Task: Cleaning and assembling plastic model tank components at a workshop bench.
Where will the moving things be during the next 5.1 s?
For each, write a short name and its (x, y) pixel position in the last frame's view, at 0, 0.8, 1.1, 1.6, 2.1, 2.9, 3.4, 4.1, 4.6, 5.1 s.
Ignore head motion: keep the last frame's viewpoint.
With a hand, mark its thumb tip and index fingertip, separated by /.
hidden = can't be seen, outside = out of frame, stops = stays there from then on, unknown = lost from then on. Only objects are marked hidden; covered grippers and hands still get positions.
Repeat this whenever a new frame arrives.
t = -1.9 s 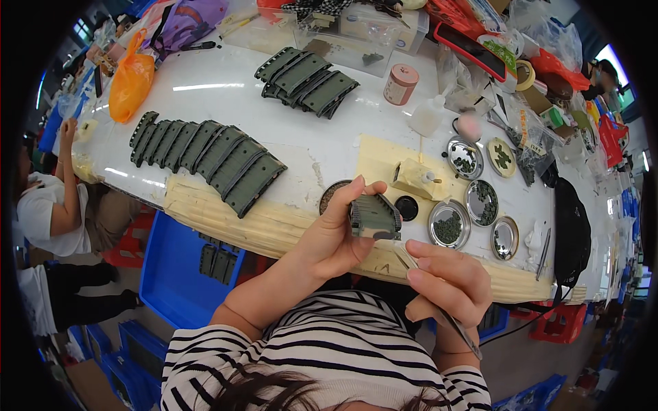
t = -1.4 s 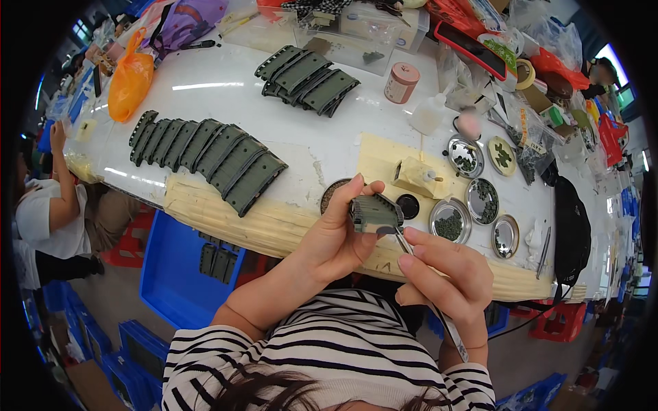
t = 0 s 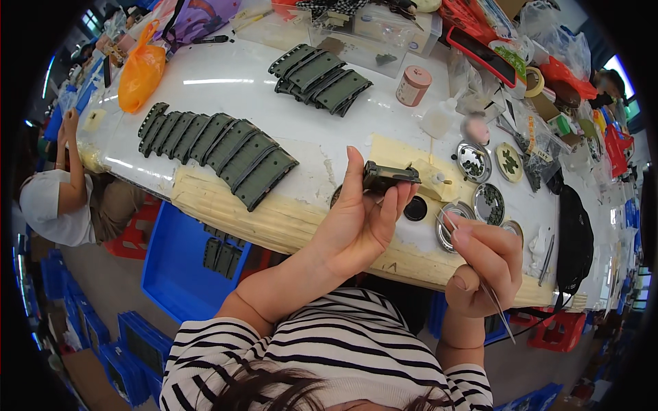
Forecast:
green model tank hull: (390, 177) (380, 193) (378, 199) (378, 200) (381, 204) (382, 208) (382, 180) (384, 175) (388, 186) (388, 189)
metal tweezers: (481, 279) (469, 267) (458, 275) (455, 275) (458, 276) (459, 279) (477, 271) (468, 266) (447, 268) (444, 268)
left hand: (340, 149)/(399, 173) (350, 160)/(372, 148) (357, 172)/(372, 148) (359, 177)/(372, 149) (363, 178)/(380, 157) (366, 173)/(387, 158) (336, 152)/(389, 174) (337, 149)/(392, 172) (348, 152)/(393, 177) (354, 156)/(389, 180)
right hand: (430, 283)/(454, 234) (459, 276)/(447, 227) (433, 282)/(431, 236) (422, 280)/(426, 240) (419, 287)/(424, 247) (422, 295)/(426, 250) (469, 297)/(448, 239) (435, 277)/(439, 233) (405, 252)/(419, 217) (413, 241)/(416, 217)

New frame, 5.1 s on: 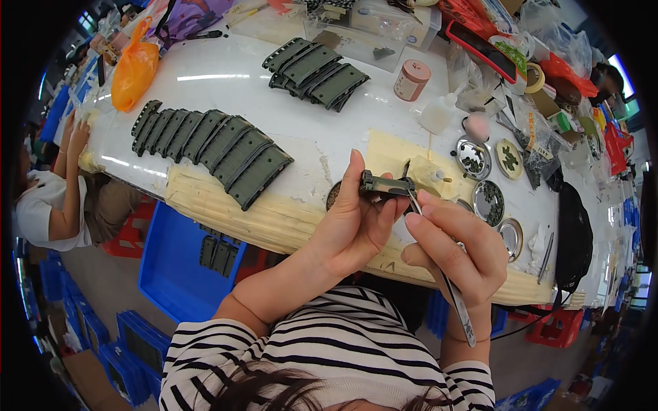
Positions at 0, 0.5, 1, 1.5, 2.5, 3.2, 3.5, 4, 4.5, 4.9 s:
green model tank hull: (386, 187) (386, 189) (368, 182) (373, 209) (394, 278) (381, 243) (381, 242) (391, 242) stops
metal tweezers: (444, 269) (444, 270) (506, 265) (447, 263) (516, 267) (486, 196) (483, 199) (506, 213) (479, 273) (476, 269)
left hand: (350, 153)/(387, 178) (345, 156)/(387, 173) (320, 162)/(350, 138) (358, 232)/(347, 130) (398, 286)/(414, 272) (384, 240)/(400, 228) (389, 238)/(379, 181) (394, 250)/(382, 175) (393, 254)/(405, 223) (391, 255)/(400, 226)
right hand: (412, 241)/(415, 218) (418, 242)/(416, 222) (473, 276)/(474, 238) (401, 262)/(430, 253) (499, 225)/(502, 205) (487, 197)/(488, 191) (489, 200)/(491, 191) (504, 198)/(502, 185) (438, 239)/(443, 225) (428, 238)/(434, 226)

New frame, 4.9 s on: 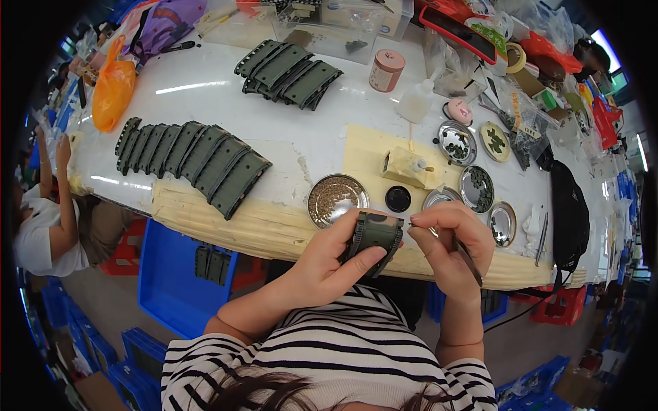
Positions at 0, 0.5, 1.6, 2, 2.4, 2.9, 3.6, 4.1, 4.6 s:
green model tank hull: (374, 241) (379, 247) (376, 249) (380, 252) (381, 253) (376, 270) (381, 245) (364, 254) (364, 254)
metal tweezers: (467, 259) (432, 283) (513, 242) (473, 287) (438, 293) (444, 297) (511, 233) (503, 228) (521, 237)
left hand: (377, 252)/(385, 221) (379, 255)/(387, 227) (380, 255)/(390, 222) (384, 256)/(393, 227) (387, 258)/(396, 235) (387, 267)/(406, 243) (384, 254)/(393, 226) (362, 235)/(393, 217) (361, 236)/(392, 218)
right hand: (414, 231)/(419, 219) (415, 234)/(417, 221) (488, 219)/(495, 210) (451, 241)/(458, 230) (417, 250)/(416, 229) (422, 265)/(420, 243) (504, 230)/(506, 219) (502, 229)/(501, 219) (512, 226)/(513, 216)

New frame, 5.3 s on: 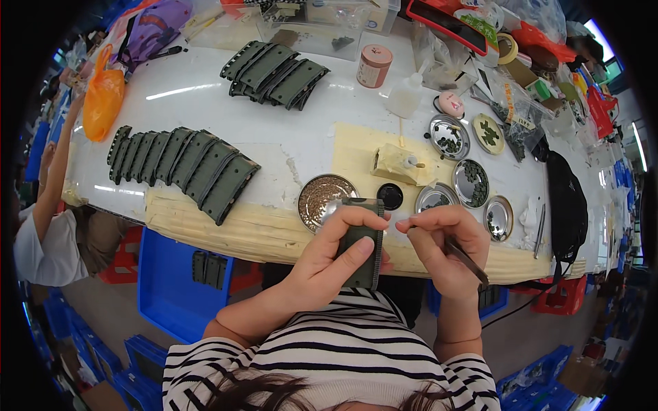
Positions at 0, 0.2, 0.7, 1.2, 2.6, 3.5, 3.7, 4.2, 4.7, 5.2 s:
green model tank hull: (362, 245) (369, 242) (362, 230) (365, 229) (386, 242) (367, 243) (369, 245) (368, 244) (357, 247) (352, 244)
metal tweezers: (466, 261) (454, 270) (416, 295) (395, 296) (429, 289) (443, 286) (438, 286) (409, 291) (466, 252) (453, 204)
left hand: (366, 241)/(377, 217) (376, 236)/(391, 240) (369, 231)/(375, 245) (364, 231)/(371, 239) (376, 259)/(385, 199) (366, 256)/(376, 214) (367, 260)/(374, 218) (367, 255)/(374, 216) (345, 232)/(370, 216) (338, 214)/(369, 215)
right hand: (412, 231)/(415, 225) (397, 239)/(400, 226) (384, 251)/(387, 237) (387, 248)/(391, 237) (395, 245)/(405, 225) (404, 240)/(410, 221) (401, 239)/(406, 224) (397, 243)/(402, 225) (436, 206)/(442, 189) (430, 173)/(433, 157)

